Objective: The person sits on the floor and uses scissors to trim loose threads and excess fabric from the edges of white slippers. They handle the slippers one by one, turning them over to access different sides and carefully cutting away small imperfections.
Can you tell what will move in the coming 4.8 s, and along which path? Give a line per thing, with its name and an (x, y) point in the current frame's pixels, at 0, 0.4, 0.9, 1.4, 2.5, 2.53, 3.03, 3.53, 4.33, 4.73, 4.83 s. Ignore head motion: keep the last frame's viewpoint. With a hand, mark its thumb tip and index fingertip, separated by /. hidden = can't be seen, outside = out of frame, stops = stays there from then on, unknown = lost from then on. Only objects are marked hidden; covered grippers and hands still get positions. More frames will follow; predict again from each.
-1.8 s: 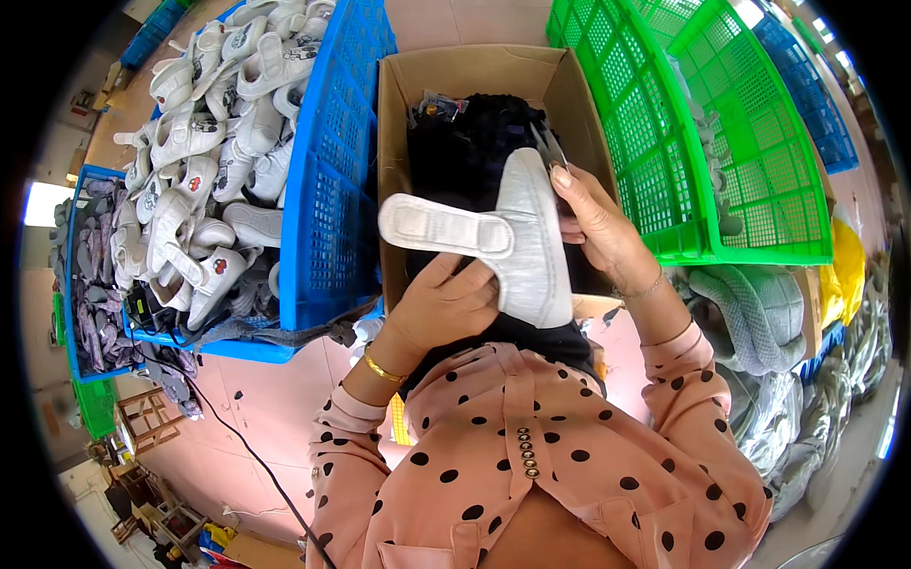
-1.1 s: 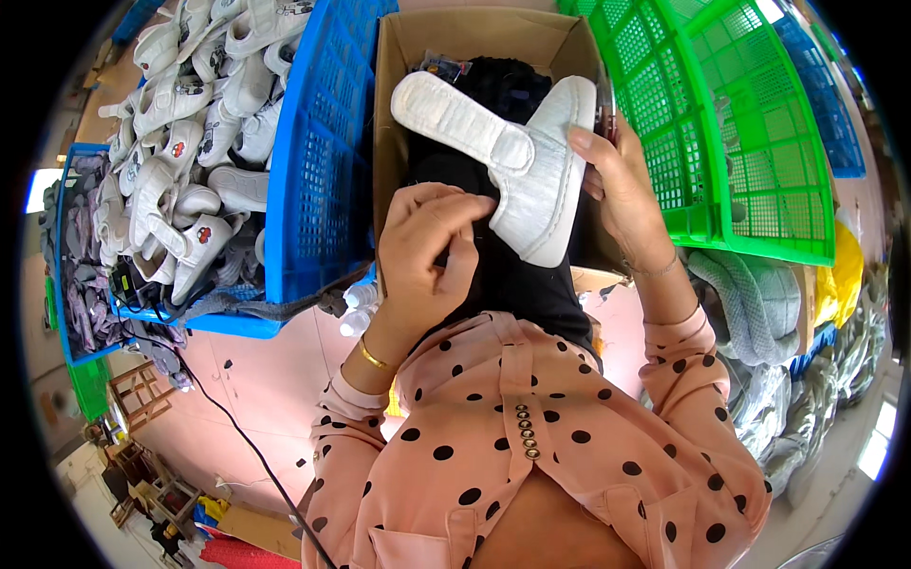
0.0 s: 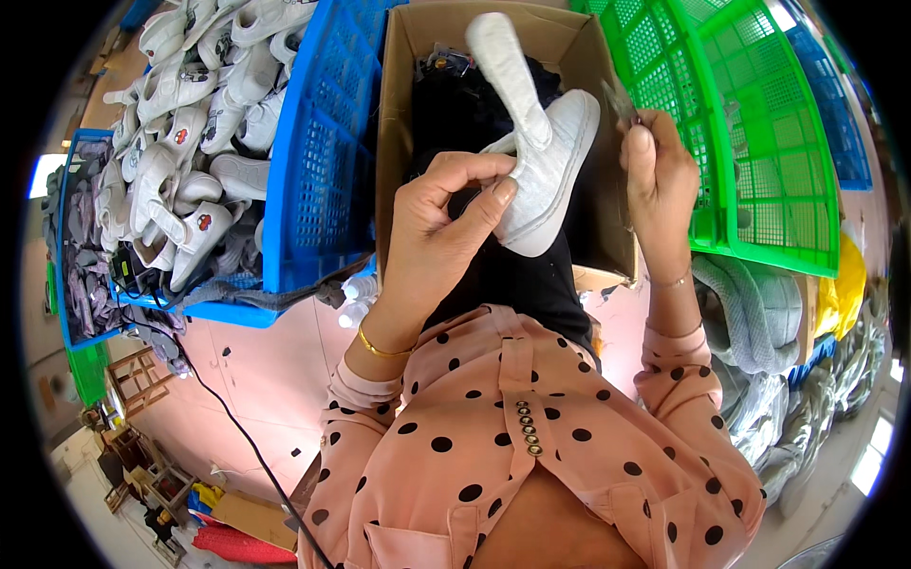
white slipper with strap: (545, 174) (536, 185) (538, 186) (534, 192) (524, 180) (524, 180) (528, 187) (528, 184) (516, 173) (516, 161) (514, 153)
small red-handled scissors: (625, 111) (573, 176) (577, 179) (572, 180) (558, 173) (558, 173) (555, 175) (614, 115) (597, 115) (595, 106) (590, 106)
left hand: (510, 190)/(514, 173) (498, 177)/(512, 160) (498, 178)/(513, 161) (496, 181)/(512, 164) (484, 169)/(500, 155) (485, 169)/(501, 155) (488, 173)/(505, 161) (470, 175)/(490, 163) (450, 165)/(463, 155) (507, 185)/(489, 181) (496, 175)/(490, 171)
right hand: (609, 129)/(626, 120) (551, 196)/(600, 178) (555, 195)/(601, 187) (551, 199)/(596, 189) (541, 197)/(592, 192) (541, 196)/(592, 191) (545, 191)/(592, 187) (583, 126)/(606, 102) (588, 124)/(565, 148) (559, 124)/(562, 113) (557, 128)/(582, 106)

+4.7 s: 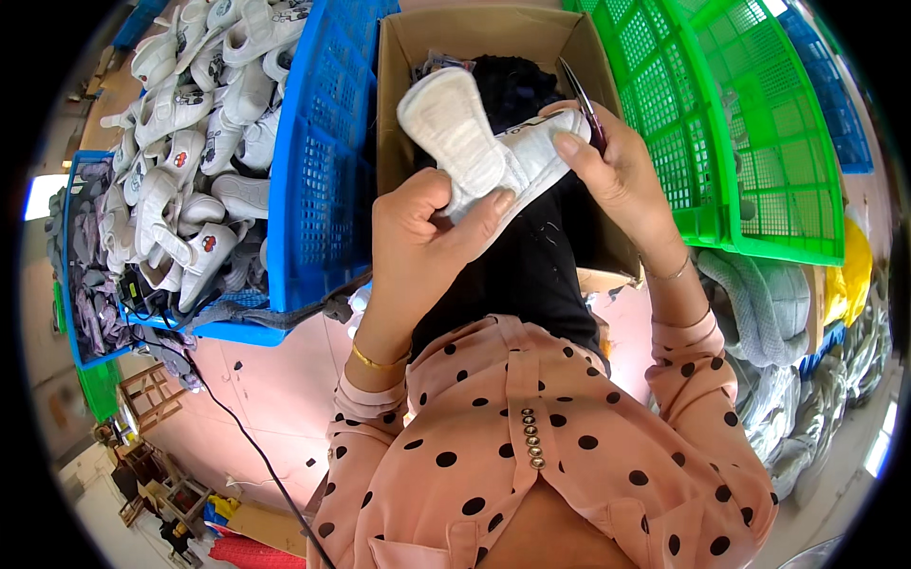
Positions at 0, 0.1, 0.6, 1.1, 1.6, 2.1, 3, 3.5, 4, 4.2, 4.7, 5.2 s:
white slipper with strap: (510, 174) (507, 165) (481, 166) (478, 171) (477, 169) (480, 172) (485, 176) (466, 172) (465, 177) (464, 176) (460, 184) (476, 191)
small red-handled scissors: (587, 111) (581, 112) (554, 163) (551, 168) (549, 171) (552, 175) (563, 158) (561, 178) (547, 182) (545, 182) (540, 190) (544, 213)
left hand: (502, 199)/(485, 195) (490, 189)/(484, 186) (467, 193)/(469, 177) (469, 197)/(466, 186) (475, 198)/(462, 207) (476, 201)/(463, 208) (478, 188)/(484, 174) (453, 201)/(451, 180) (455, 209)/(449, 191) (457, 215)/(450, 204) (461, 226)/(453, 213) (465, 227)/(459, 205)
right hand: (550, 134)/(554, 120) (549, 138)/(574, 112) (555, 193)/(585, 152) (556, 194)/(597, 176) (562, 197)/(593, 174) (571, 201)/(590, 162) (553, 167)/(578, 161) (551, 208)/(607, 191) (547, 210)/(594, 184) (543, 210)/(603, 198) (535, 213)/(602, 220) (521, 222)/(523, 164)

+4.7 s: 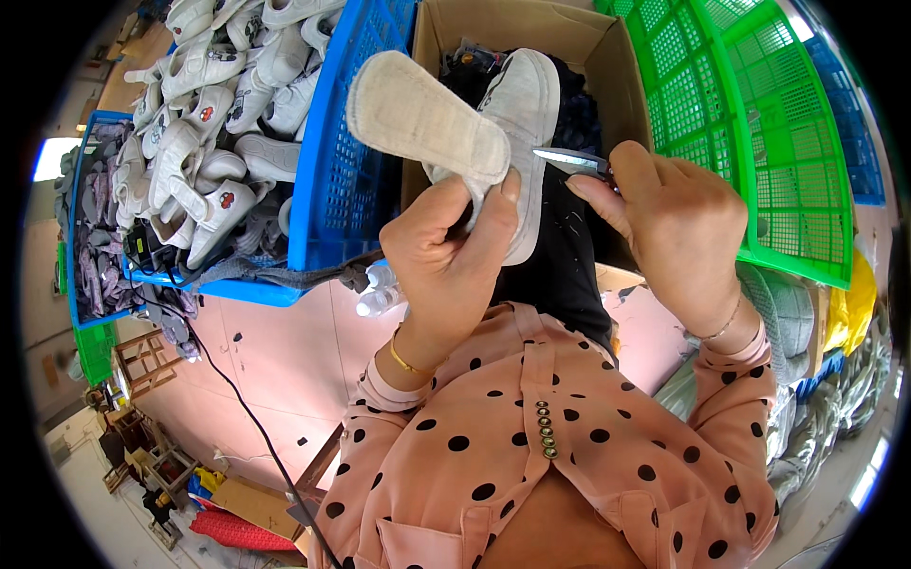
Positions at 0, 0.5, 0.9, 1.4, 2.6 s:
white slipper with strap: (514, 148) (527, 158) (529, 154) (523, 137) (533, 129)
small red-handled scissors: (587, 165) (591, 186) (542, 196) (586, 148) (642, 113)
left hand: (511, 188)/(502, 176) (513, 190)/(508, 170) (515, 197)/(512, 192) (502, 192)/(497, 170) (493, 212)/(491, 172)
right hand: (579, 188)/(644, 199) (566, 193)/(577, 137) (569, 162)/(565, 137) (573, 138)/(607, 96) (598, 132)/(590, 98)

